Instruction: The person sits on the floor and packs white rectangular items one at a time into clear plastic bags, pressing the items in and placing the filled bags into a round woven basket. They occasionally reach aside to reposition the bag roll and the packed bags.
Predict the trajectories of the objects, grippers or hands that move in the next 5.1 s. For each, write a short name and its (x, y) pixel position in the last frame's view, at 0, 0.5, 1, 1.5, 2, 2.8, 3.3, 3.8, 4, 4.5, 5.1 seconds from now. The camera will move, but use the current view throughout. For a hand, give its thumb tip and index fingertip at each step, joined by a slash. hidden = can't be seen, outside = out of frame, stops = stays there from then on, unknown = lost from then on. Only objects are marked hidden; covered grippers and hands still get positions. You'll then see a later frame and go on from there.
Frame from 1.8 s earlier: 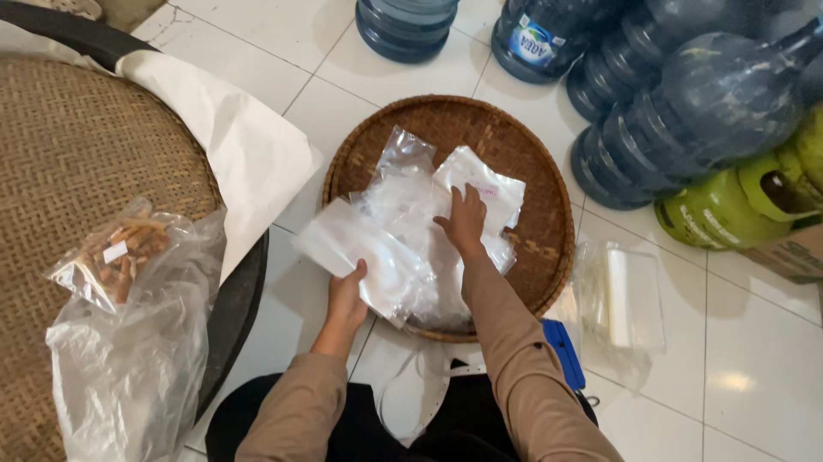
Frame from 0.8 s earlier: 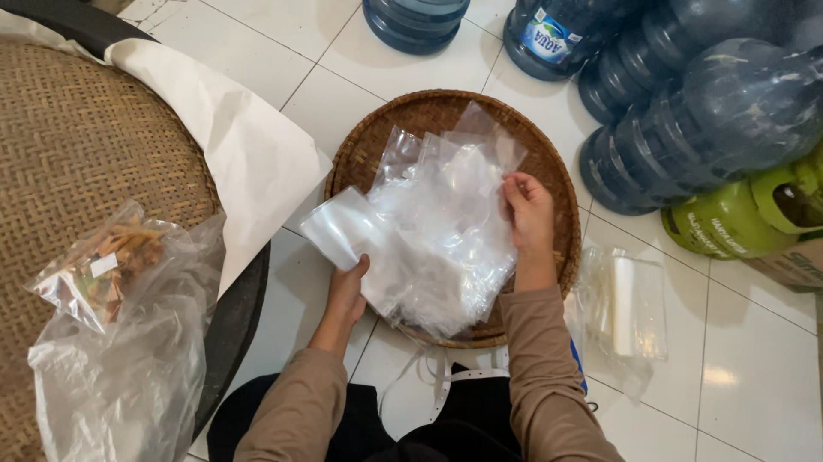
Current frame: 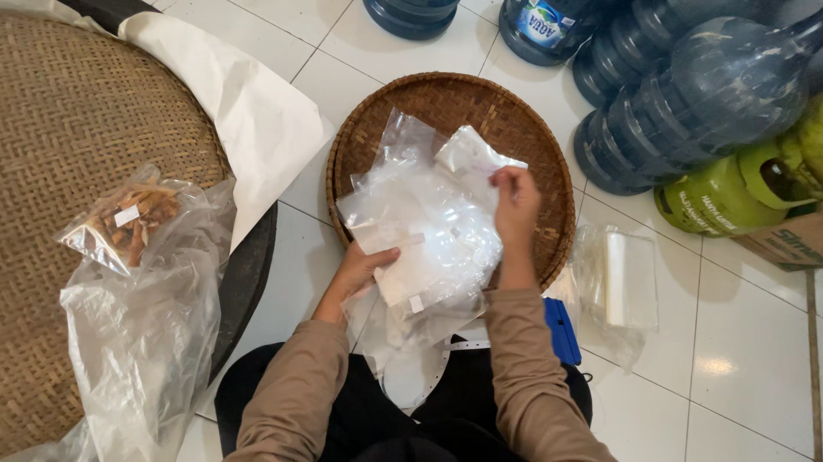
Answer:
stack of clear plastic bags: (401, 237) (415, 256) (370, 229) (365, 214) (413, 242) (373, 220) (378, 223) (339, 223) (335, 223) (397, 253) (402, 245)
single clear plastic bag: hidden hidden hidden hidden hidden hidden hidden (458, 216) (470, 218) (536, 205) (470, 168)
clear plastic bag with sticker: (411, 314) (407, 358) (407, 358) (397, 342) (458, 272) hidden hidden hidden hidden hidden hidden
left hand: (397, 252)/(393, 231) (385, 241)/(406, 236) (366, 230)/(358, 214) (367, 227)/(357, 203) (400, 249)/(408, 235) (371, 234)/(375, 216) (381, 245)/(374, 224) (356, 238)/(343, 216) (349, 236)/(336, 216) (396, 261)/(397, 247) (400, 251)/(403, 245)
right hand: (500, 170)/(496, 173) (388, 220)/(389, 210) (396, 349)/(404, 310) (387, 357)/(382, 343) (491, 245)/(479, 239) (448, 260)/(451, 236) (442, 254)/(455, 237) (458, 241)/(472, 229) (485, 237)/(495, 233) (525, 248)/(511, 234) (483, 206)/(477, 197)

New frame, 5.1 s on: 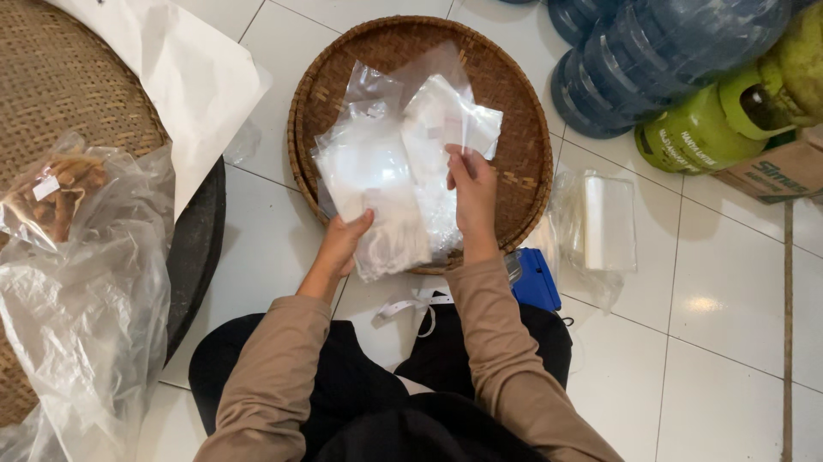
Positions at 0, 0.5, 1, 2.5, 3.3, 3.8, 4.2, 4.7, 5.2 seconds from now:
stack of clear plastic bags: (375, 205) (314, 193) (308, 190) (345, 185) (317, 192) (346, 188) (313, 183) (319, 182) (339, 184)
left hand: (372, 211)/(377, 206) (327, 200)/(315, 188) (319, 195)/(306, 185) (350, 196)/(345, 182) (321, 196)/(305, 186) (346, 195)/(340, 185) (323, 191)/(309, 183) (320, 189)/(306, 179) (347, 194)/(339, 184)
right hand: (451, 155)/(444, 147) (409, 190)/(438, 171) (438, 197)/(445, 191) (431, 199)/(426, 181) (404, 176)/(427, 163) (461, 193)/(468, 176) (389, 130)/(419, 131) (417, 153)/(438, 140) (500, 150)/(485, 150)

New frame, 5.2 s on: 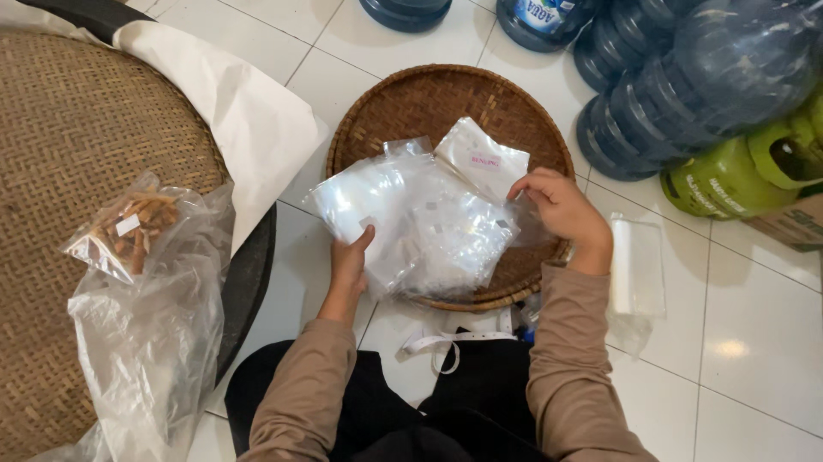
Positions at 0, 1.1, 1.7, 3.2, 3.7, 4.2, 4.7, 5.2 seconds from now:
stack of clear plastic bags: (366, 218) (553, 299) outside (667, 437) (679, 452) outside outside (710, 458)
left hand: (374, 229)/(366, 218) (537, 328)/(537, 301) outside/(672, 449) (631, 439)/(632, 429) (652, 454)/(637, 439) outside/(618, 402) outside/(613, 406) outside/(615, 410)
right hand: (526, 196)/(512, 195) (544, 327)/(556, 314) outside outside outside outside outside outside

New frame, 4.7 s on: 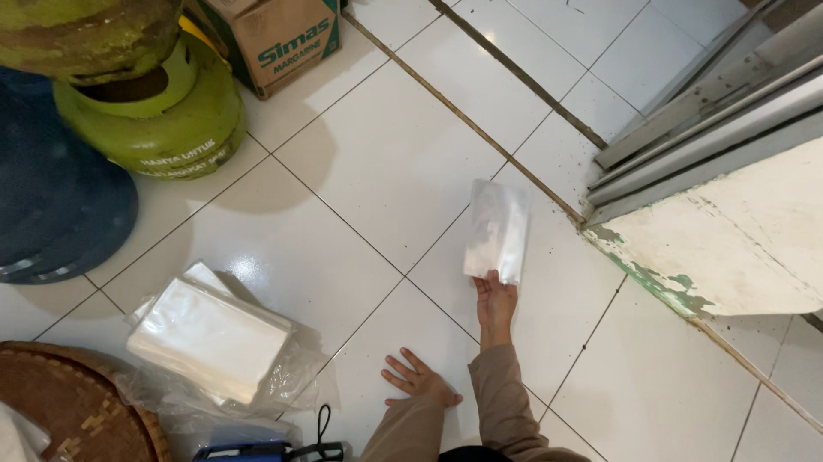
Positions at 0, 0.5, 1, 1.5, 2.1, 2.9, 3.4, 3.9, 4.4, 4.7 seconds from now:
stack of clear plastic bags: (498, 232) (479, 270) (463, 277) (464, 271) (497, 226) (478, 259) (475, 264) (466, 264) (465, 263) (479, 239)
right hand: (493, 272)/(499, 263) (478, 308)/(475, 309) (467, 316)/(466, 313) (467, 312)/(466, 307) (489, 268)/(488, 261) (475, 297)/(476, 293) (471, 303)/(470, 301) (467, 304)/(465, 304) (465, 303)/(463, 302) (475, 278)/(474, 277)

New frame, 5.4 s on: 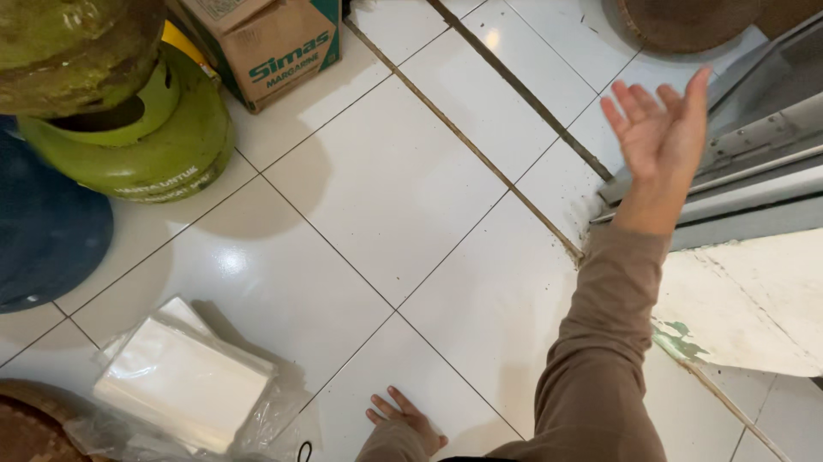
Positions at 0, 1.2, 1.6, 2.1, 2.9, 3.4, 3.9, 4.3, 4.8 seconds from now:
left hand: (447, 442)/(390, 393) outside outside outside outside outside outside outside outside
right hand: (711, 75)/(662, 84) outside outside outside outside outside outside outside outside

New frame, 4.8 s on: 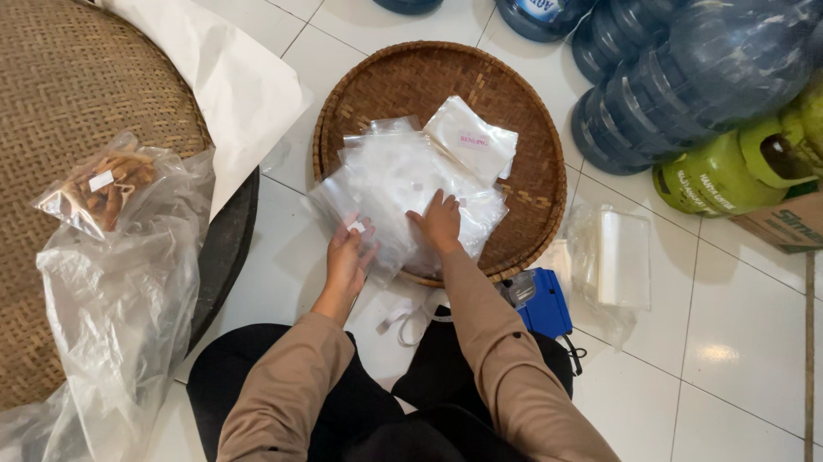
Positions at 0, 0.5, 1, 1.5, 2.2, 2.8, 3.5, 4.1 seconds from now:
left hand: (355, 231)/(356, 214) (343, 218)/(367, 216) (361, 224)/(364, 211) (358, 225)/(356, 211) (360, 219)/(367, 218) (353, 231)/(347, 219) (361, 224)/(365, 215) (362, 233)/(364, 223)
right hand: (406, 212)/(443, 184) (403, 250)/(379, 245) (401, 246)/(396, 218) (418, 210)/(455, 198) (421, 232)/(426, 211) (439, 220)/(453, 212) (398, 221)/(397, 211) (433, 200)/(451, 187)

